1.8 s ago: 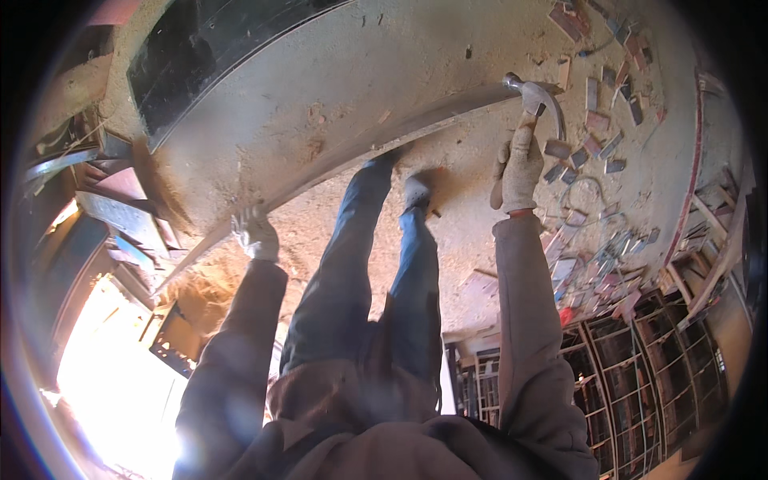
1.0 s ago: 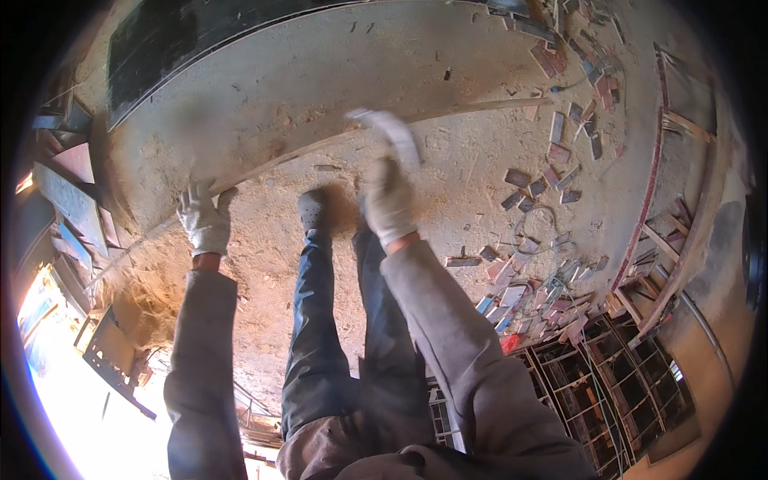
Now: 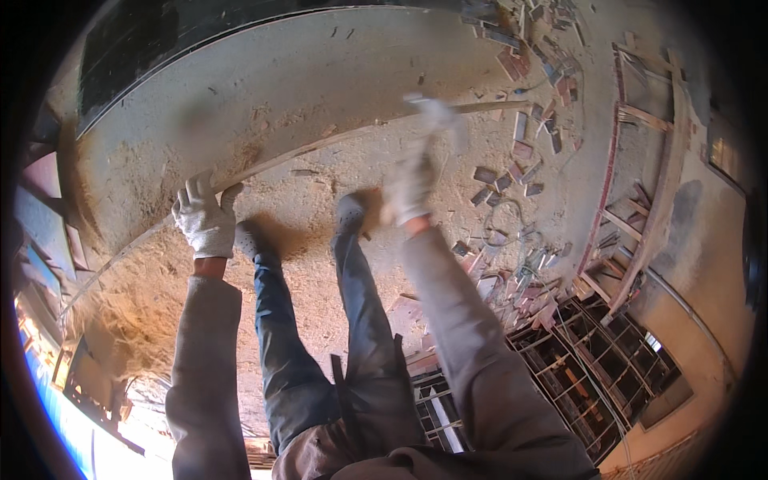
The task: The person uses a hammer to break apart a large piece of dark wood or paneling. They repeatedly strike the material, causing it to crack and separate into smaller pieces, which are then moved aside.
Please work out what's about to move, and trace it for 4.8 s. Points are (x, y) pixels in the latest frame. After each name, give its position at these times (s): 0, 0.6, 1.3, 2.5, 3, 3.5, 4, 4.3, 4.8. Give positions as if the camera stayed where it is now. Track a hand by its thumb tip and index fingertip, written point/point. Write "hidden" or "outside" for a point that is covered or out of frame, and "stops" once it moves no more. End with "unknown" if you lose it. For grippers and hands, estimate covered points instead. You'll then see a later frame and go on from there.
claw hammer with wooden handle: (428, 132) (442, 116) (209, 206) (150, 247) (127, 271) (88, 306) (95, 300) (88, 321) (223, 277)
long dark plywood panel: (318, 144) (203, 198) (191, 202) (122, 258) (119, 262) (101, 277) (97, 280) (119, 255) (164, 245)
left hand: (237, 183)/(209, 167) (241, 192)/(208, 158) (119, 259)/(101, 248) (92, 292)/(73, 281) (79, 304)/(65, 293) (60, 305)/(64, 289) (60, 302)/(66, 284) (70, 298)/(69, 289) (100, 298)/(111, 288)
right hand: (418, 135)/(399, 155) (437, 124)/(417, 150) (196, 218)/(205, 232) (147, 256)/(155, 258) (126, 277)/(137, 287) (85, 317)/(96, 317) (92, 308)/(101, 317) (86, 331)/(91, 328) (216, 259)/(215, 270)

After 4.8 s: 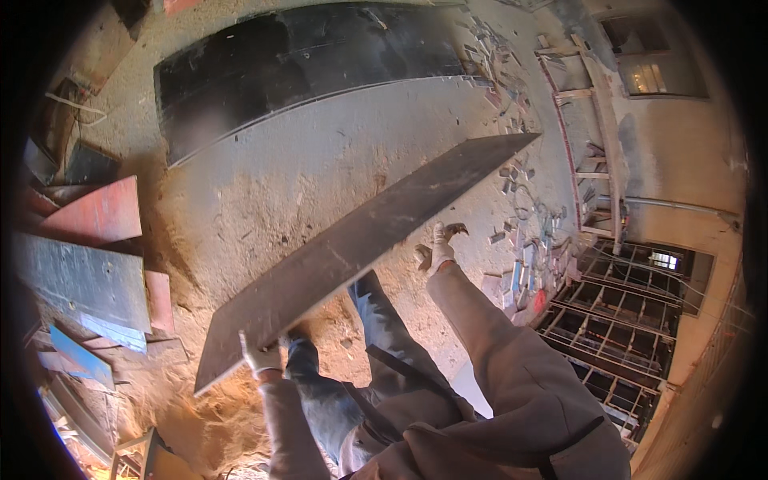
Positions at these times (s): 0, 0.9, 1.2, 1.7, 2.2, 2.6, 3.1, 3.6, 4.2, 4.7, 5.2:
claw hammer with wooden handle: (446, 234) (461, 190) (470, 102) (425, 205) (377, 309) (349, 369) outside outside outside outside outside
long dark plywood panel: (354, 244) (350, 167) (319, 63) (292, 79) (292, 79) hidden hidden hidden hidden hidden hidden
left hand: (238, 332)/(250, 322) (224, 276)/(225, 278) (226, 147)/(219, 159) (426, 359)/(427, 354) (484, 273)/(481, 273) (465, 375)/(464, 373) (444, 397)/(444, 396) (418, 464)/(415, 464) outside outside outside
right hand: (442, 221)/(430, 237) (451, 166)/(449, 165) (452, 97)/(453, 100) (382, 173)/(386, 173) (374, 284)/(372, 275) (363, 363)/(358, 355) (362, 475)/(359, 472) outside outside outside outside

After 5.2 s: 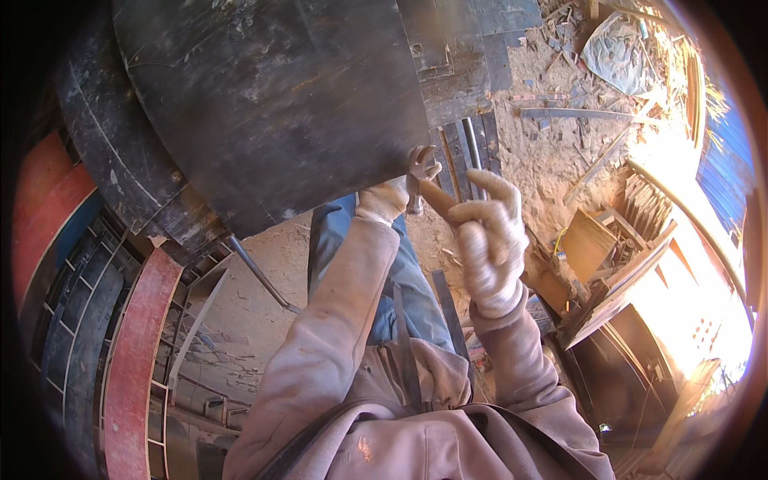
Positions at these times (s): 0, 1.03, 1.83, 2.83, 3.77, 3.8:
claw hammer with wooden handle: (437, 197) (425, 187) (436, 186) (423, 179) (451, 347) (453, 360)
wide scuffed black plywood panel: (276, 72) (285, 87) (255, 11) hidden hidden hidden
left hand: (429, 172)/(421, 142) (421, 155)/(412, 136) (413, 168)/(423, 161) (366, 6)/outside (356, 9)/outside (351, 10)/outside
right hand: (452, 221)/(461, 213) (424, 89)/(436, 128) (441, 102)/(459, 142) (440, 180)/(446, 207) (470, 332)/(468, 343) (481, 345)/(477, 362)

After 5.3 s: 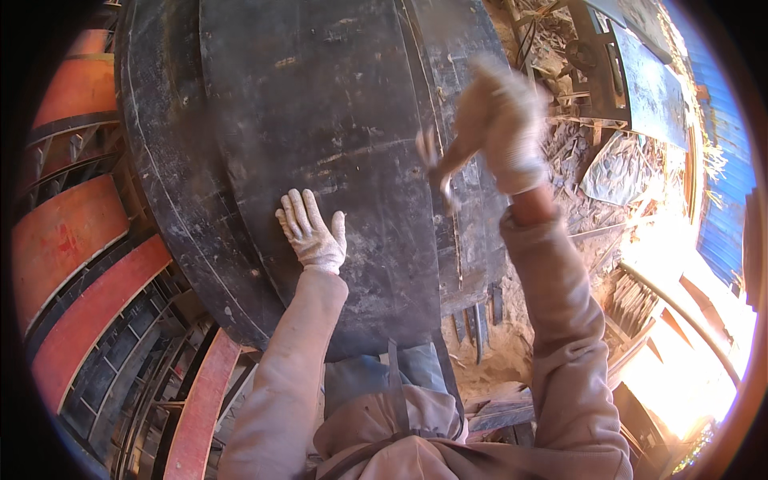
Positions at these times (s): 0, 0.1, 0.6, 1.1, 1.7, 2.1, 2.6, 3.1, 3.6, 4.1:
claw hammer with wooden handle: (454, 158) (443, 195) (436, 244) (429, 288) (445, 159) (434, 168) (422, 180) (412, 212) (429, 209) (470, 260)
right hand: (480, 61)/(475, 106) (420, 106)/(428, 142) (330, 157)/(353, 163) (444, 272)/(443, 281) (377, 124)/(383, 129) (322, 196)/(347, 196) (444, 117)/(446, 159) (471, 161)/(456, 200) (484, 163)/(472, 203) (534, 210)/(524, 254)

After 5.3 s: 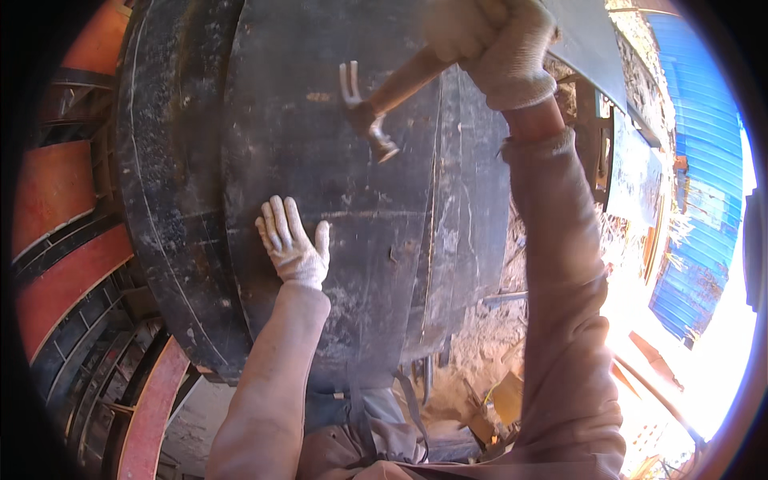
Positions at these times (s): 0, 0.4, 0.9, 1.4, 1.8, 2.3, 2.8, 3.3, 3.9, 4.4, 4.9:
claw hammer with wooden handle: (398, 86) (459, 139) (453, 125) (446, 143) (447, 112) (433, 141) (452, 113) (443, 185) (526, 144) (545, 163) (433, 335)
right hand: outside/(489, 26) (472, 27)/(487, 55) (538, 76)/(533, 92) (487, 48)/(496, 81) (365, 69)/(358, 75) (494, 38)/(501, 100) (528, 78)/(518, 83) (545, 119)/(529, 157) (599, 102)/(590, 102) (590, 150)/(597, 161) (432, 327)/(430, 334)

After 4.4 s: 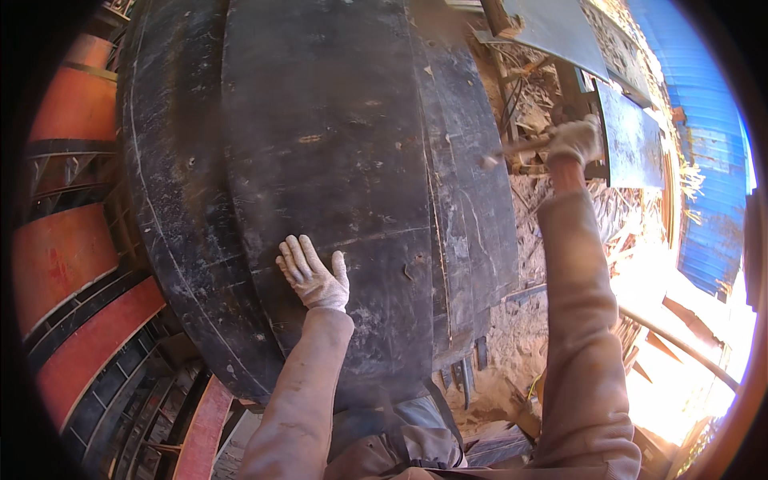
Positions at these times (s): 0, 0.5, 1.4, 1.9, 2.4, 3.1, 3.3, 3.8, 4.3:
claw hammer with wooden handle: (522, 148) (456, 337) (415, 398) (393, 425) (420, 406) (361, 384) (355, 398) (383, 382) (410, 385)
wide scuffed black plywood panel: (328, 166) (328, 166) (312, 261) (320, 350) (305, 285) (315, 300) (315, 285) stops
left hand: (338, 249)/(302, 236) (330, 251)/(293, 239) (379, 408)/(372, 397) (351, 427)/(361, 410) (347, 444)/(363, 438) (360, 401)/(366, 396) (295, 357)/(265, 361) (293, 329)/(259, 339) (289, 333)/(255, 342)
right hand: (561, 122)/(572, 130) (453, 329)/(454, 337) (410, 358)/(416, 357) (395, 433)/(396, 431) (374, 392)/(397, 394) (290, 376)/(314, 371) (298, 390)/(320, 383) (394, 407)/(410, 406) (430, 359)/(446, 375)

